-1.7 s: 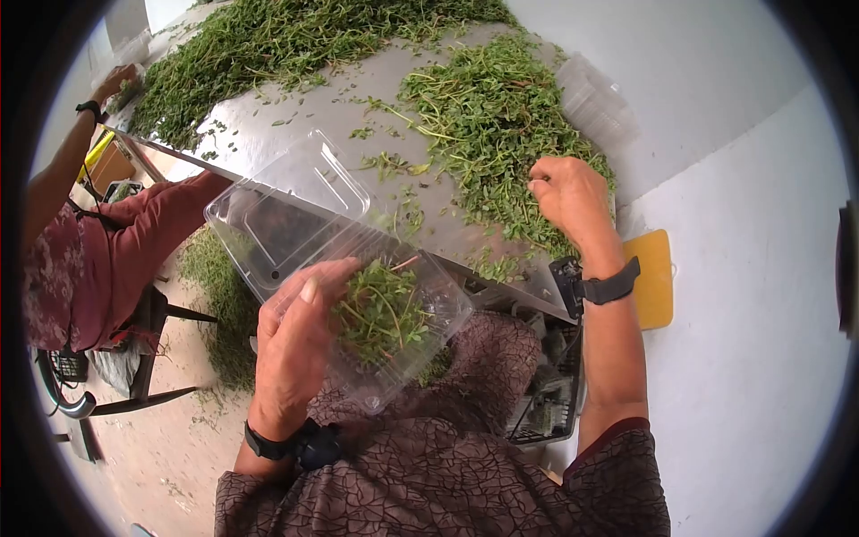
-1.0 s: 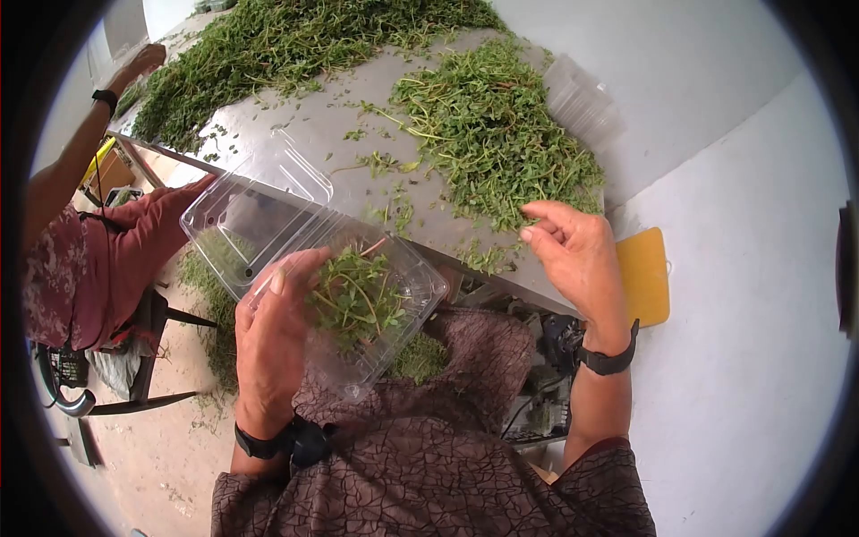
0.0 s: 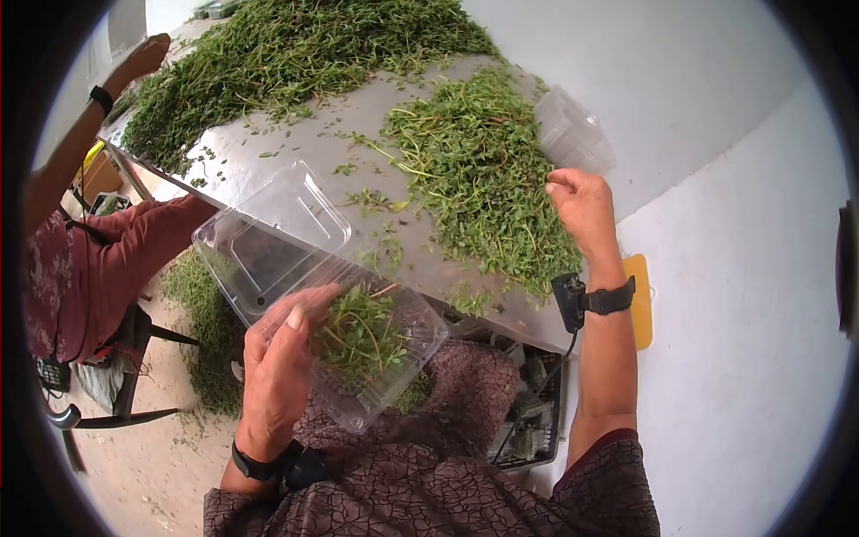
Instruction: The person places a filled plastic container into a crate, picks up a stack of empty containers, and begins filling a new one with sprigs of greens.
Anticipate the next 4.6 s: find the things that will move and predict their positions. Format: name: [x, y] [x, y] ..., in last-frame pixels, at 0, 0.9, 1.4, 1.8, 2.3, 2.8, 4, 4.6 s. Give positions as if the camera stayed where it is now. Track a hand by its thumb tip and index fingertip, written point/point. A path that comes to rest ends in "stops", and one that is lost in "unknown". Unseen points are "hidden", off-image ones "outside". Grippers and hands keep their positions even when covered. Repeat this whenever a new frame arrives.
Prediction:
clear plastic clamshell container: [319, 293] [319, 294] [333, 305] [334, 317] [354, 306] [359, 306] [295, 288] [310, 300]
small green sprig: hidden [595, 188] [383, 317] hidden hidden hidden hidden hidden
long-stemmed green sprig: hidden hidden hidden hidden hidden hidden [426, 146] [516, 147]
left hand: [298, 311]/[328, 289] [295, 309]/[324, 290] [324, 312]/[355, 291] [311, 324]/[345, 302] [338, 346]/[348, 303] [347, 342]/[359, 299] [304, 321]/[313, 287] [314, 325]/[328, 294]
right hand: [549, 188]/[550, 173] [596, 183]/[590, 187] [466, 317]/[454, 287] [531, 319]/[527, 305] [561, 336]/[553, 330] [570, 296]/[572, 285] [477, 149]/[468, 146] [533, 178]/[527, 171]

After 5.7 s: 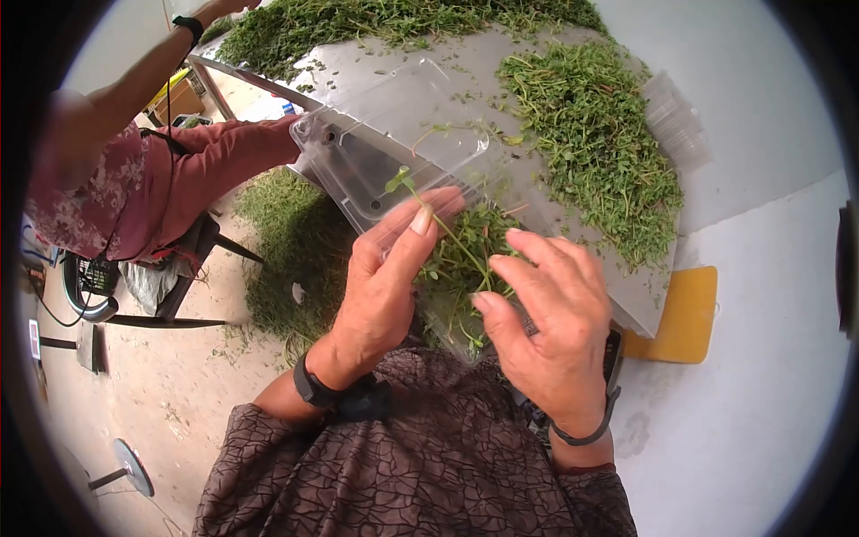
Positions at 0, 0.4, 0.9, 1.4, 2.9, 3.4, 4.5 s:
clear plastic clamshell container: [419, 201] [418, 188] [387, 87] [364, 53] [432, 70] stops
long-stemmed green sprig: [456, 244] [558, 247] [602, 222] [565, 195] [562, 210] [555, 253] [594, 279]
left hand: [429, 215]/[450, 193] [418, 195]/[443, 181] [381, 84]/[394, 69] [353, 33]/[363, 41] [382, 60]/[383, 99] [520, 236]/[564, 224] [593, 297]/[601, 307]
right hand: [497, 294]/[508, 265] [556, 266]/[566, 258] [599, 250]/[593, 247] [565, 217]/[565, 211] [565, 231]/[556, 228] [567, 271]/[565, 268] [604, 293]/[601, 282]

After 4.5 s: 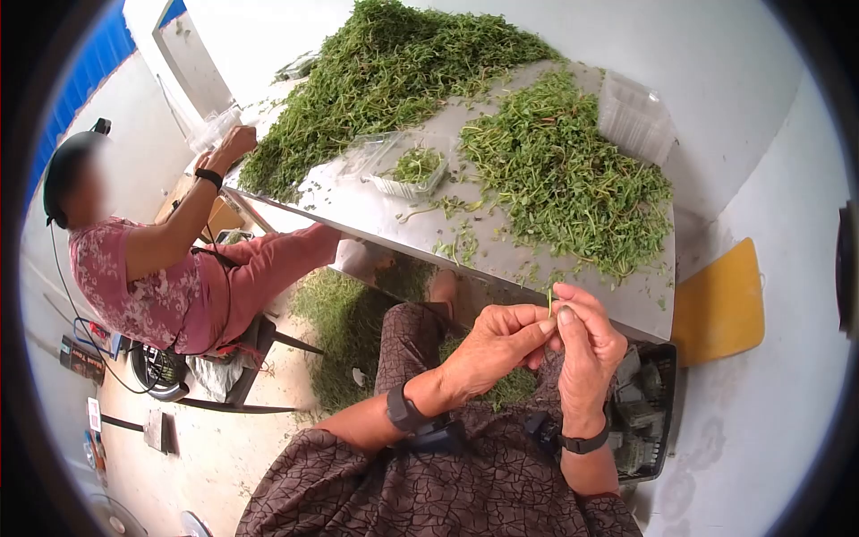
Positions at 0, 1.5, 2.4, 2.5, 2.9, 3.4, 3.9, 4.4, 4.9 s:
thin green sprig: hidden hidden hidden hidden hidden [619, 173] [507, 255] [486, 240] [523, 258]
leafy green sprig: hidden hidden hidden hidden hidden hidden hidden [596, 159] [568, 198]
left hand: [551, 320]/[567, 327] [495, 252]/[503, 241] [521, 360]/[565, 338] [541, 341]/[563, 319] [532, 287]/[538, 279] [521, 239]/[539, 233] [505, 234]/[532, 239] [490, 246]/[511, 251] [513, 239]/[534, 235]
right hand: [565, 313]/[558, 304] [588, 292]/[583, 289] [611, 269]/[606, 267] [625, 246]/[621, 236] [634, 221]/[625, 214] [611, 191]/[607, 203] [583, 221]/[580, 197] [623, 164]/[625, 161] [575, 218]/[568, 230]

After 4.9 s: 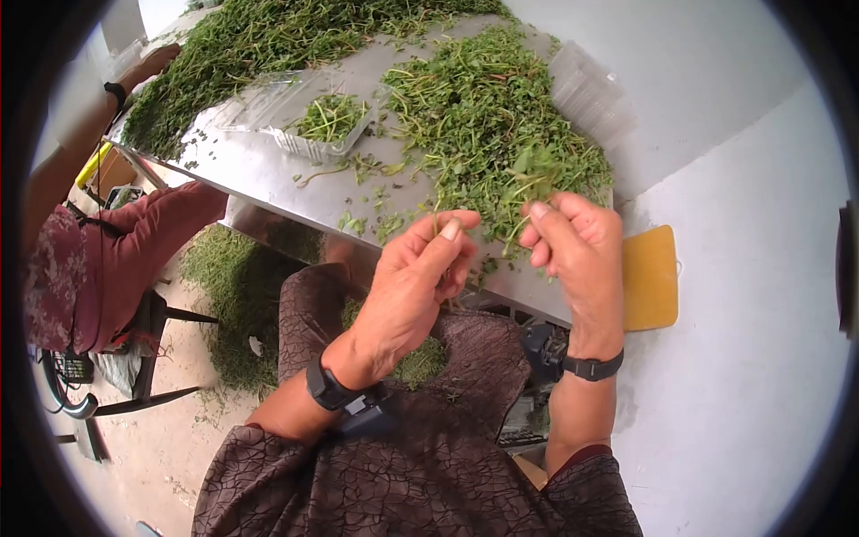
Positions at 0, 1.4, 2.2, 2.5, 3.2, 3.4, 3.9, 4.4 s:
left hand: [453, 224]/[477, 219] [345, 71]/[348, 62] [374, 89]/[367, 64] [378, 106]/[375, 92] [390, 117]/[384, 99] [418, 201]/[441, 183] [427, 327]/[427, 328] [444, 330]/[444, 333]
right hand: [536, 208]/[524, 220] [521, 255]/[512, 254] [519, 261]/[512, 255] [520, 262]/[513, 256] [521, 262]/[514, 256] [521, 263]/[513, 255] [525, 254]/[517, 246] [528, 210]/[539, 212]

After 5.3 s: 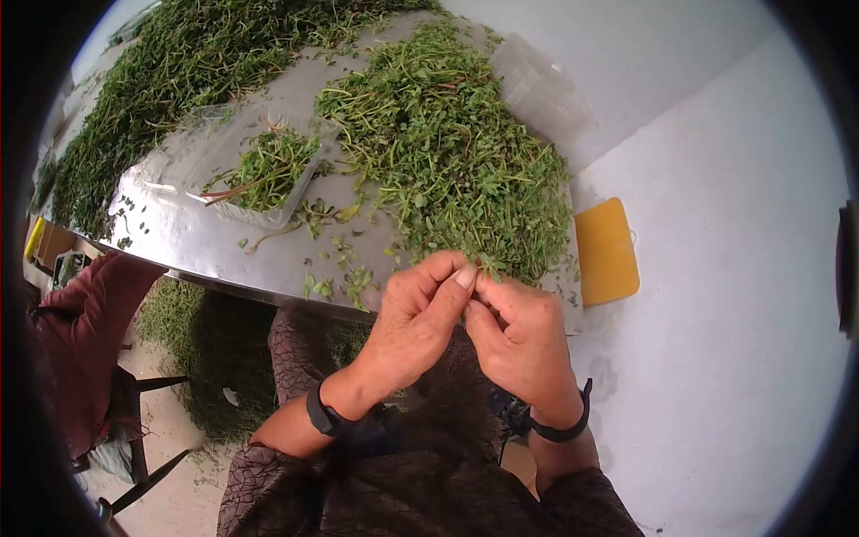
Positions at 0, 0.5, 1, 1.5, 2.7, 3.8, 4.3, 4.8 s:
small bunch of green sprigs: [486, 267] [448, 240] [498, 279] [496, 181] [469, 182] hidden hidden hidden
left hand: [468, 271]/[479, 293] [484, 252]/[485, 246] [480, 271]/[497, 260] [511, 195]/[512, 191] [471, 186]/[476, 161] [257, 148]/[270, 123] [462, 193]/[466, 166] [461, 172]/[453, 164]
right hand: [469, 302]/[470, 290] [534, 284]/[533, 285] [538, 282]/[536, 284] [537, 288]/[539, 288] stops

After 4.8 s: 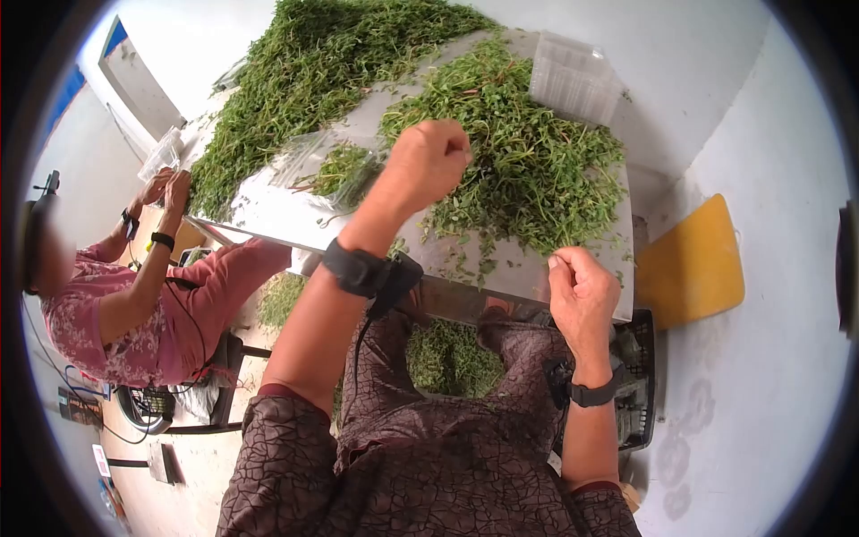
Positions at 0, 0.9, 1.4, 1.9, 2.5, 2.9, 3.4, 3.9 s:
bunch of leafy green sprigs: hidden hidden [456, 144] [413, 186] [425, 192] [430, 199] [427, 211] [382, 188]
left hand: [464, 155]/[461, 151] [502, 163]/[513, 148] [462, 142]/[462, 142] [414, 182]/[417, 179] [428, 184]/[427, 183] [429, 193]/[426, 188] [425, 199]/[427, 197] [385, 173]/[392, 175]
right hand: [557, 261]/[559, 262] [555, 257]/[556, 259] [555, 257]/[556, 258] [556, 256]/[557, 257] [556, 256]/[557, 257] [558, 259]/[557, 259] [577, 260]/[571, 266] [580, 258]/[574, 264]

